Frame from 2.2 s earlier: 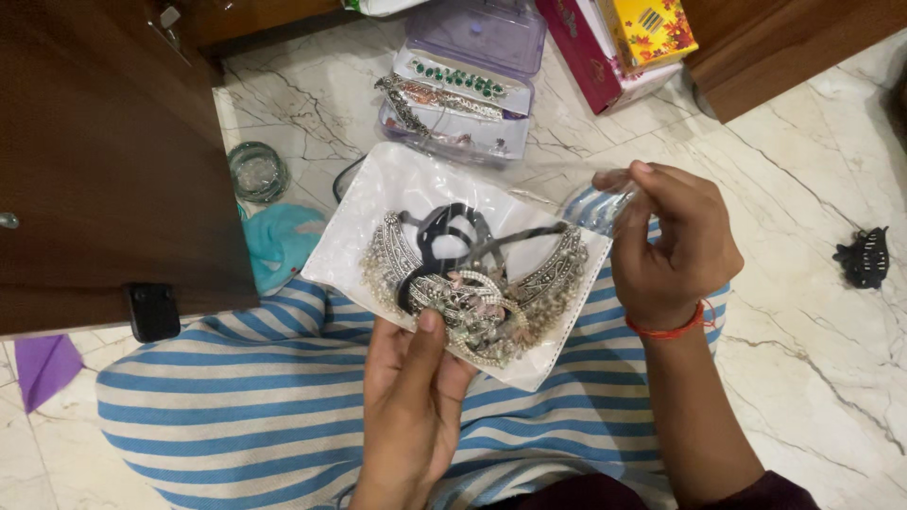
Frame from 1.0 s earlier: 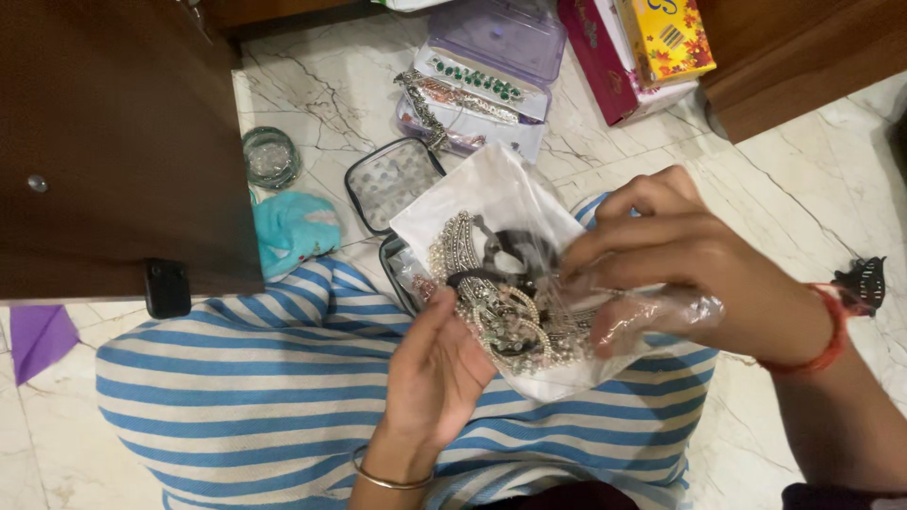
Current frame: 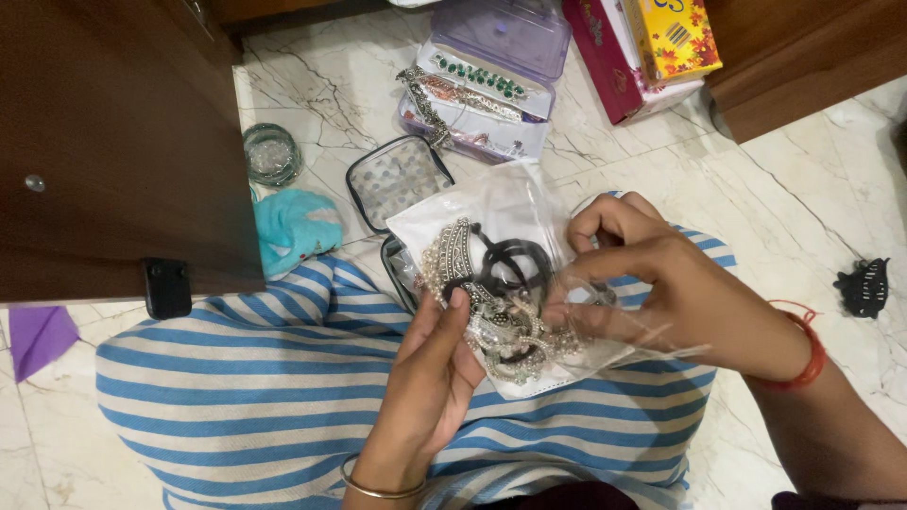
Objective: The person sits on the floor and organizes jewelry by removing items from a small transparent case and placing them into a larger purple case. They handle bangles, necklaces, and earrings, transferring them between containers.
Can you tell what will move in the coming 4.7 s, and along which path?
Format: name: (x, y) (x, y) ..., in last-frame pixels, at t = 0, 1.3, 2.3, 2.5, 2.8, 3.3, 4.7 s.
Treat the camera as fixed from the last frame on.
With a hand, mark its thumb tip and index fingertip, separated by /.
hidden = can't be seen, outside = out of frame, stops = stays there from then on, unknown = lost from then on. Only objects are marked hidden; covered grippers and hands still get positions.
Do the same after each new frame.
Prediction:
clear plastic pouch with black-corded silver necklace: (499, 283) (492, 282) (461, 284) (460, 283) (461, 281) stops
beaded silver hoop earring: (516, 323) (510, 287) (642, 218) (628, 236) (620, 246) (614, 254) (569, 209)
beaded silver hoop earring: hidden (505, 347) (477, 349) stops
left hand: (456, 300)/(471, 277) (441, 295)/(464, 267) (405, 298)/(431, 272) stops
right hand: (564, 341)/(547, 302) (554, 300)/(541, 256) (690, 189)/(648, 169) (676, 215)/(637, 193) (676, 202)/(621, 188) (660, 190)/(590, 199) (573, 242)/(553, 230)

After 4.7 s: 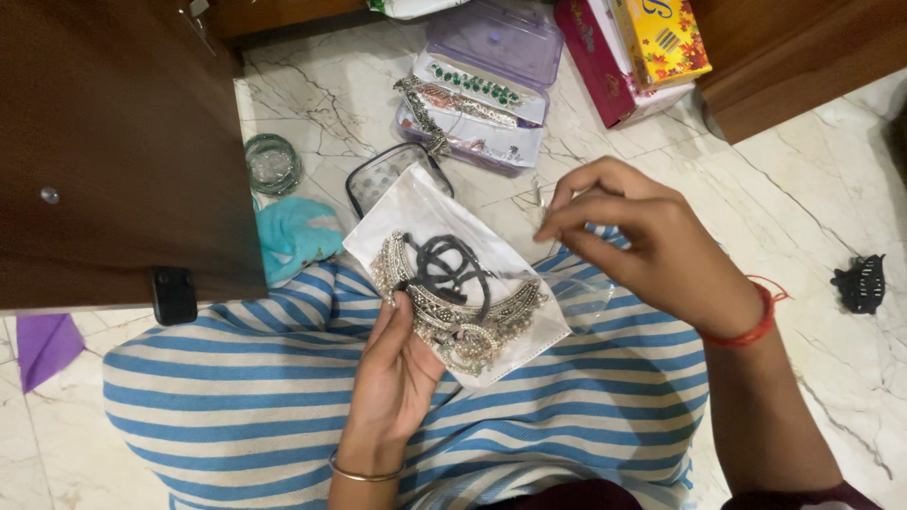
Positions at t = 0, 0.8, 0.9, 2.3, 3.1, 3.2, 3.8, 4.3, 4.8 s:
clear plastic pouch with black-corded silver necklace: (455, 279) (464, 279) (465, 279) (442, 289) (446, 289) (444, 288) (473, 286) (484, 284) (502, 286)
beaded silver hoop earring: (550, 210) hidden (637, 188) (513, 207) (530, 215) stops
beaded silver hoop earring: (472, 346) (480, 347) (481, 347) (460, 350) (464, 349) (462, 349) (487, 346) (496, 343) (510, 348)
left hand: (398, 299)/(422, 275) (406, 297)/(430, 273) (406, 298)/(430, 274) (388, 304)/(410, 279) (394, 304)/(415, 277) (395, 304)/(416, 276) (424, 301)/(445, 279) (432, 303)/(449, 280) (446, 300)/(468, 279)
right hand: (561, 243)/(541, 232) (650, 190)/(650, 164) (678, 178)/(678, 152) (507, 205)/(506, 195) (553, 198)/(549, 189) (567, 203)/(552, 190) (570, 268)/(548, 276) (622, 290)/(581, 291) (603, 316)/(568, 310)

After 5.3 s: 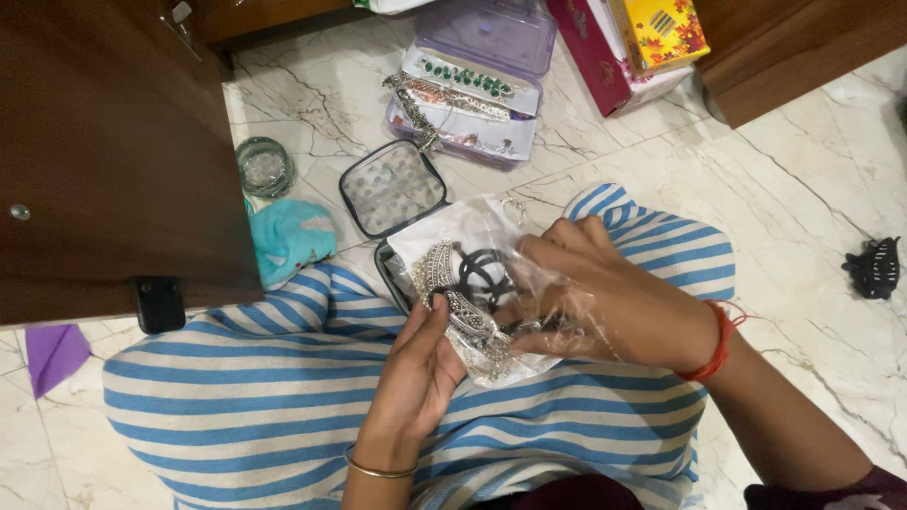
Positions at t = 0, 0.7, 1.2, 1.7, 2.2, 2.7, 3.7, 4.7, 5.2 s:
clear plastic pouch with black-corded silver necklace: (478, 290) (481, 299) (465, 296) (449, 296) (447, 297) (427, 303) (423, 306) (431, 296) (438, 278)
beaded silver hoop earring: (496, 354) (535, 325) (558, 291) (582, 227) (582, 224) (568, 193) (490, 222) (483, 215) (483, 215)
left hand: (438, 300)/(456, 282) (430, 314)/(448, 292) (417, 308)/(434, 281) (397, 307)/(420, 281) (396, 308)/(419, 285) (381, 315)/(404, 290) (377, 319)/(399, 294) (385, 306)/(406, 282) (399, 303)/(422, 273)
right hand: (518, 364)/(512, 321) (522, 369)/(515, 327) (567, 267)/(552, 254) (625, 216)/(594, 189) (605, 214)/(587, 198) (568, 205)/(563, 196) (493, 214)/(486, 212) (550, 205)/(531, 206) (525, 281)/(514, 267)

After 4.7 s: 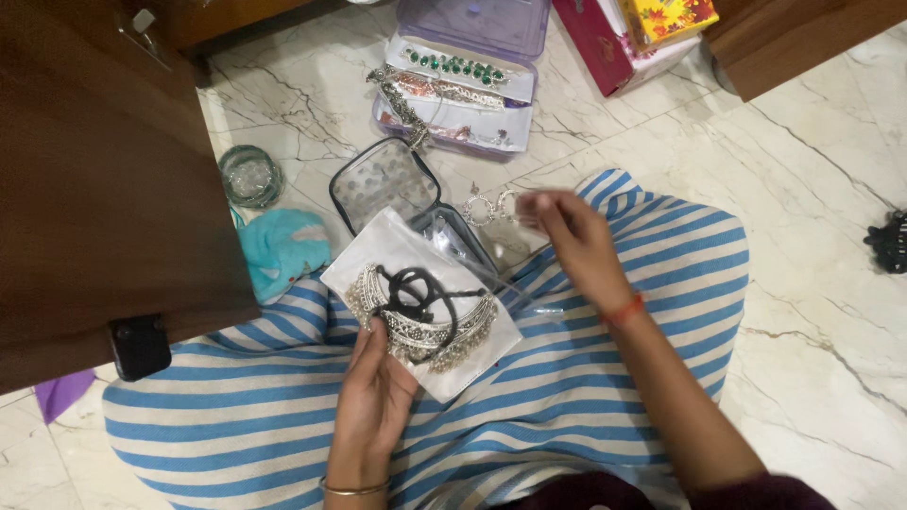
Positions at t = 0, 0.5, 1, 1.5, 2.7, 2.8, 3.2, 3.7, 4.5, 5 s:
clear plastic pouch with black-corded silver necklace: (421, 306) (425, 290) (438, 313) (448, 310) (464, 310) (464, 308) (474, 281) (594, 163) (541, 168) (450, 268)
silver necklace with pale cord: (398, 106) (398, 106) (398, 106) (398, 106) (398, 106) (398, 106) (398, 106) (400, 99) (321, 211) (402, 323)
left hand: (373, 321)/(394, 293) (385, 320)/(409, 285) (373, 333)/(321, 271) (392, 319)/(388, 308) (396, 295)/(388, 287) (396, 292)/(389, 286) (396, 248)/(401, 251) (418, 138)/(395, 116) (312, 159)/(328, 160) (417, 272)/(425, 259)
right hand: (542, 203)/(523, 203) (517, 289)/(506, 271) (520, 293)/(548, 232) (522, 288)/(515, 278) (541, 262)/(535, 261) (541, 258)/(534, 259) (536, 257)/(524, 240) (652, 158)/(641, 142) (604, 164)/(590, 150) (551, 245)/(498, 254)

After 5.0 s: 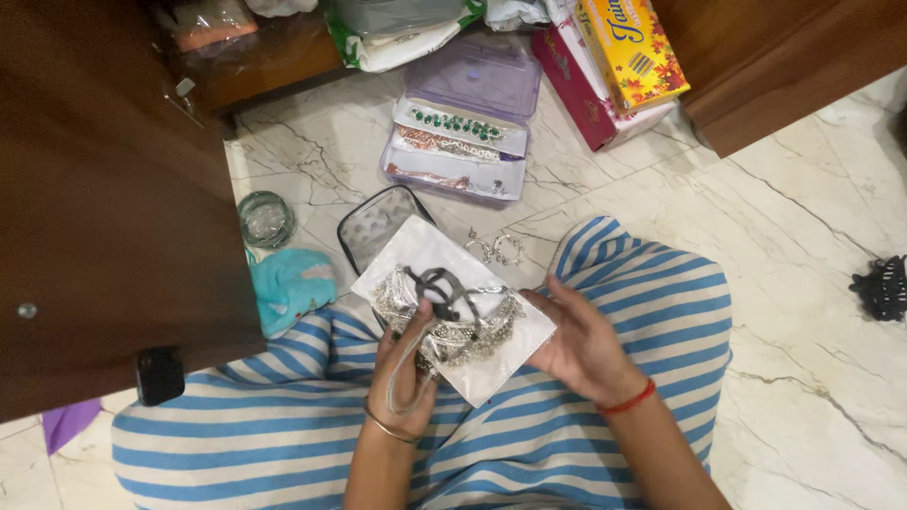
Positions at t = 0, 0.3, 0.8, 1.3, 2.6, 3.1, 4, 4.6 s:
clear plastic pouch with black-corded silver necklace: (453, 310) (469, 346) (484, 316) (485, 346) (485, 362) (471, 344) (468, 351) (468, 351)
silver necklace with pale cord: (408, 361) (408, 393) (407, 381) (342, 356) (404, 365) (397, 368) (422, 375) (575, 272)
left hand: (423, 314)/(430, 301) (432, 339)/(439, 325) (364, 323)/(413, 306) (371, 348)/(355, 311) (431, 354)/(420, 330) (430, 358)/(406, 361) (403, 334)/(397, 296) (461, 253)/(425, 273)
right hand: (547, 290)/(498, 297) (530, 318)/(495, 330) (518, 342)/(511, 318) (513, 364)/(510, 327) (503, 352)/(497, 360) (518, 309)/(520, 307) (438, 423)/(425, 404) (567, 282)/(569, 288)

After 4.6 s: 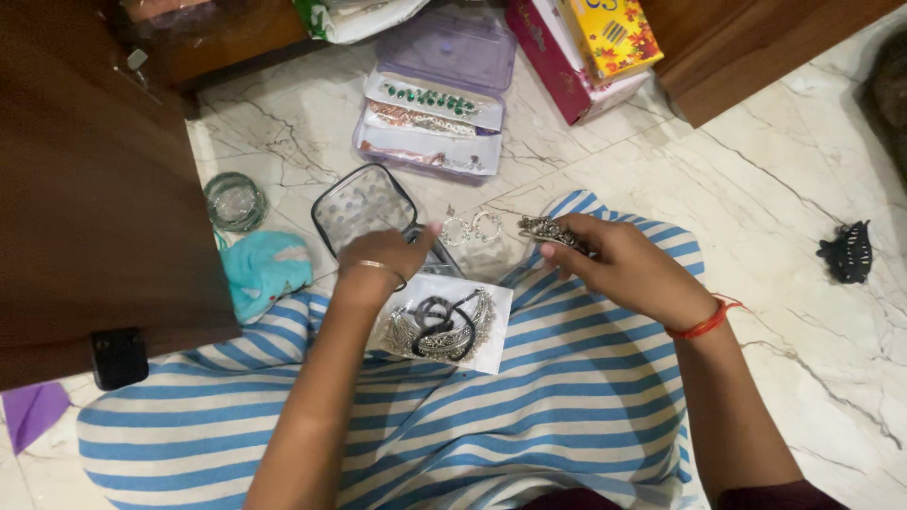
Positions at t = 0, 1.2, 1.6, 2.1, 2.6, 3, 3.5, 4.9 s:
clear plastic pouch with black-corded silver necklace: (442, 324) (425, 341) (413, 345) (420, 343) (419, 342) (416, 339) (423, 333) (428, 333)
silver necklace with pale cord: (553, 235) (439, 289) (420, 325) (431, 340) (432, 345) (431, 345) (433, 342) (441, 336)
left hand: (441, 227)/(406, 249) (414, 296)/(407, 285) (405, 295)/(403, 285) (410, 304)/(412, 292) (402, 293)/(403, 283) (389, 282)/(388, 279) (377, 287)/(370, 288) (391, 343)/(382, 328)
right hand: (546, 248)/(548, 255) (435, 249)/(426, 264) (428, 301)/(406, 302) (446, 346)/(431, 319) (442, 307)/(459, 307) (460, 308)/(457, 309) (491, 308)/(474, 303) (474, 322)/(470, 293)

